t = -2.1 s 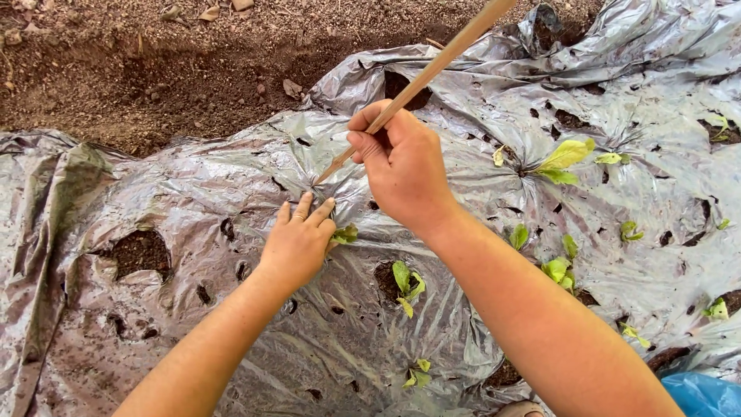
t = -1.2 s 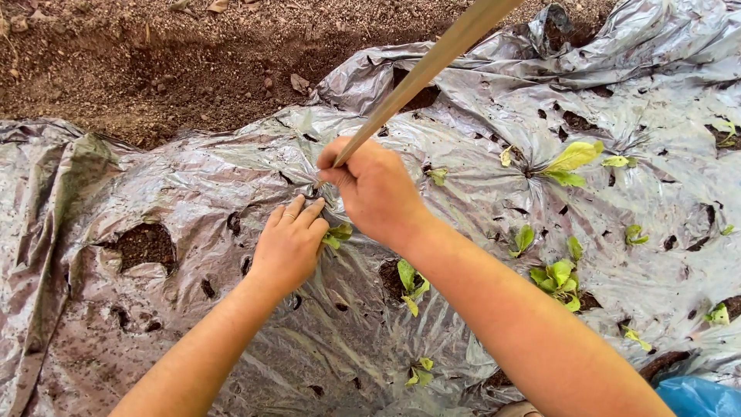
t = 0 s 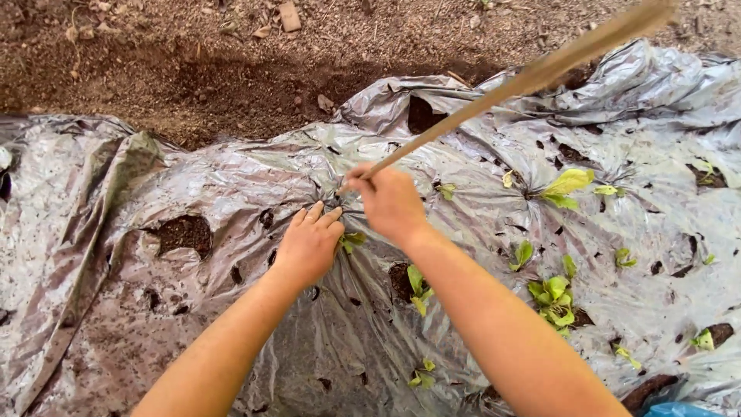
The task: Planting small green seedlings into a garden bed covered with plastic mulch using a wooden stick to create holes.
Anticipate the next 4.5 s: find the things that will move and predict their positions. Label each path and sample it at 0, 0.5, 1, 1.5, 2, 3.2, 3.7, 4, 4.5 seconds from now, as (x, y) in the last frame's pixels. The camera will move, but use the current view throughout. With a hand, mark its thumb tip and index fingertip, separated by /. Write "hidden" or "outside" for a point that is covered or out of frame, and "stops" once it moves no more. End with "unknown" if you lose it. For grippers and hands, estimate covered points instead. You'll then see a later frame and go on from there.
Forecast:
long wooden stick: (446, 125) (422, 119) (514, 144) (530, 170) (525, 170) (499, 204) (532, 219) (585, 280) outside
small green seedling: (351, 241) (350, 232) (319, 181) (333, 186) (338, 182) (337, 197) (340, 192) stops
left hand: (339, 242)/(336, 232) (339, 238)/(335, 228) (339, 193)/(325, 186) (332, 195)/(323, 189) (330, 193)/(325, 187) (334, 207)/(331, 184) (339, 206)/(331, 189) (336, 204)/(325, 181) (285, 279)/(227, 239)
right hand: (346, 181)/(347, 181) (347, 179)/(347, 180) (434, 158)/(427, 160) (439, 176)/(433, 178) (433, 174)/(427, 175) (407, 195)/(402, 196) (455, 206)/(448, 202) (534, 264)/(525, 255) (625, 405)/(621, 403)

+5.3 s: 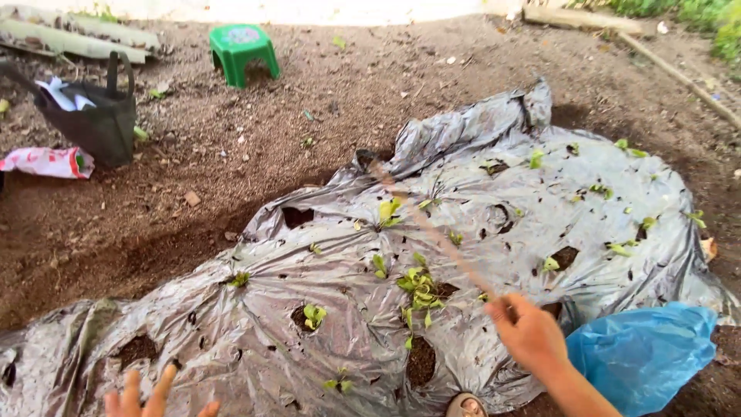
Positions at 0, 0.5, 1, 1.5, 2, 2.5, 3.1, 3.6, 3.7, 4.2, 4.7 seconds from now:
long wooden stick: (457, 257) (459, 345) (428, 381) (424, 366) (422, 374) (384, 368) (393, 372) (371, 381) (371, 386) (367, 365) (364, 359)
left hand: (216, 405)/(168, 370) outside/(371, 390) (340, 373)/(361, 347) (357, 366)/(366, 362) (382, 372)/(379, 362) (330, 367)/(329, 353) (347, 362)/(326, 366) (300, 371)/(311, 364) (273, 371)/(284, 366) (350, 372)/(349, 358) (377, 371)/(365, 369)
right hand: (487, 306)/(497, 315) (466, 361)/(483, 362) (437, 399)/(456, 396) (438, 381)/(450, 381) (483, 384)/(501, 407) (456, 395)/(446, 383) (472, 400)/(453, 385) (469, 403)/(451, 389) (470, 403)/(455, 391) (477, 384)/(466, 381) (466, 388)/(454, 375)

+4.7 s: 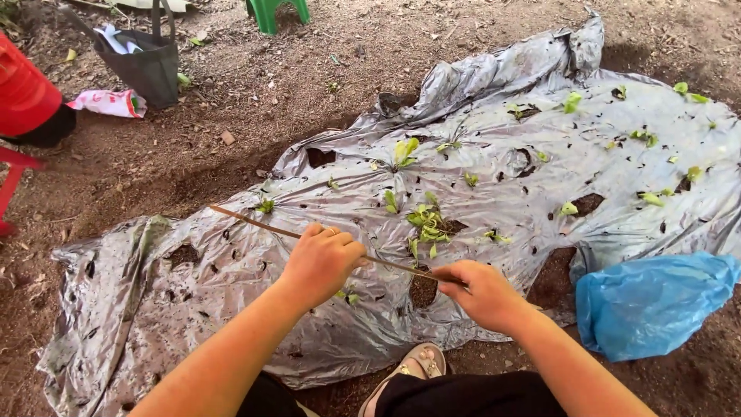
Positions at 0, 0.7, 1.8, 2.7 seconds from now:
long wooden stick: (353, 254) (361, 229) (380, 238) (452, 194)
left hand: (364, 264)/(353, 261) (300, 201)/(296, 189) (303, 202)/(313, 201) (328, 266)/(324, 228)
right hand: (442, 284)/(434, 275) (454, 277)/(448, 266) (469, 288)/(463, 279) (464, 261)/(466, 266)

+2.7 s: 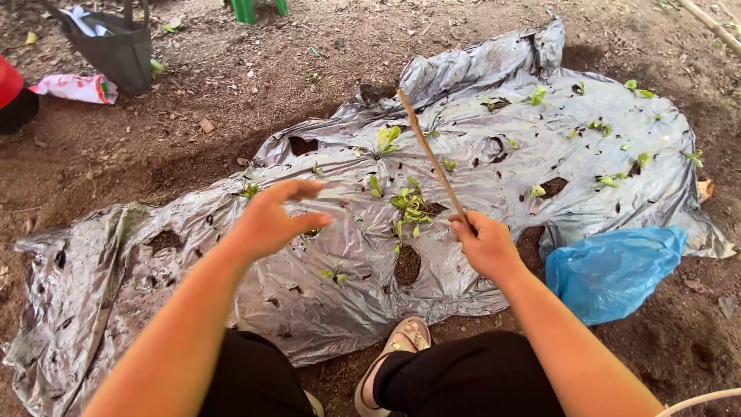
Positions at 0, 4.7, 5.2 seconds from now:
long wooden stick: (438, 166) (406, 177) (409, 177)
right hand: (450, 227)/(451, 233) (415, 209)/(425, 204) (417, 209)/(429, 206)

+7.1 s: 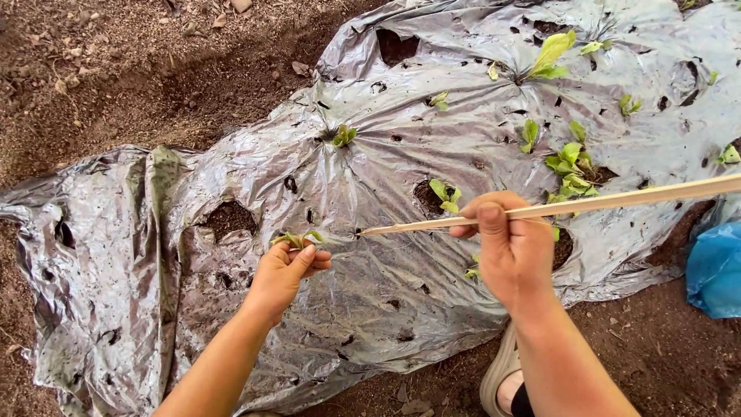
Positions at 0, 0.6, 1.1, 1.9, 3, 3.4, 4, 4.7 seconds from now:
long wooden stick: (527, 212) (480, 212) (433, 214) (443, 270) (498, 265) (546, 237) (553, 237) (532, 253)
small green seedling: (298, 240) (334, 258) (335, 257) (349, 261) (345, 230) (353, 230) (367, 239) (359, 228)
left hand: (310, 245)/(315, 245) (332, 271)/(322, 270) (335, 267)/(326, 265) (334, 272)/(336, 267) (351, 246)/(353, 240) (346, 234)/(345, 240) (342, 241)/(350, 243) (344, 238)/(352, 228)
right hand: (486, 200)/(462, 216) (410, 215)/(409, 225) (363, 225)/(368, 239) (368, 254)/(367, 258) (405, 251)/(398, 251) (502, 236)/(487, 230) (513, 230)/(501, 228) (474, 250)/(464, 241)

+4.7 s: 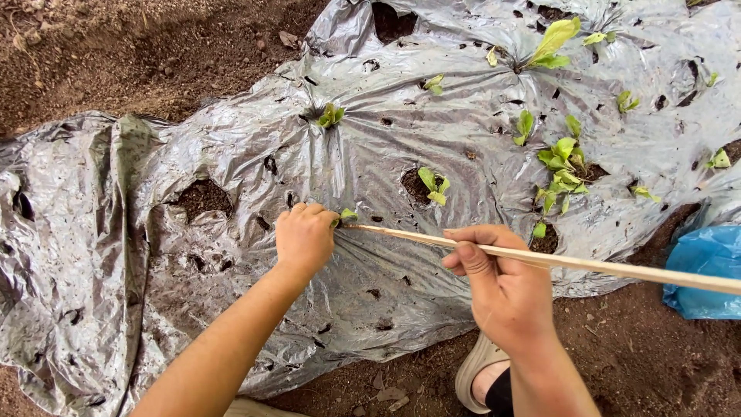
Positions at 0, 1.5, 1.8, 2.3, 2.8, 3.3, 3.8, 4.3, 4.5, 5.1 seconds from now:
long wooden stick: (521, 256) (451, 310) (448, 310) (439, 310) (444, 312) (529, 268) (601, 314) (610, 291) (560, 245) (567, 307)
left hand: (329, 225)/(338, 215) (338, 223)/(334, 219) (338, 222)/(335, 216) (341, 237)/(336, 209) (340, 233)/(335, 213) (333, 239)/(328, 224) (332, 334)/(362, 305) (329, 338)/(363, 311) (339, 355)/(364, 327) (333, 382)/(347, 367)
right hand: (461, 249)/(452, 239) (410, 289)/(404, 277) (405, 291)/(400, 280) (392, 288)/(386, 281) (395, 291)/(388, 285) (494, 261)/(488, 249) (545, 302)/(535, 285) (494, 290)/(483, 272) (485, 278)/(472, 267) (508, 311)/(497, 305)

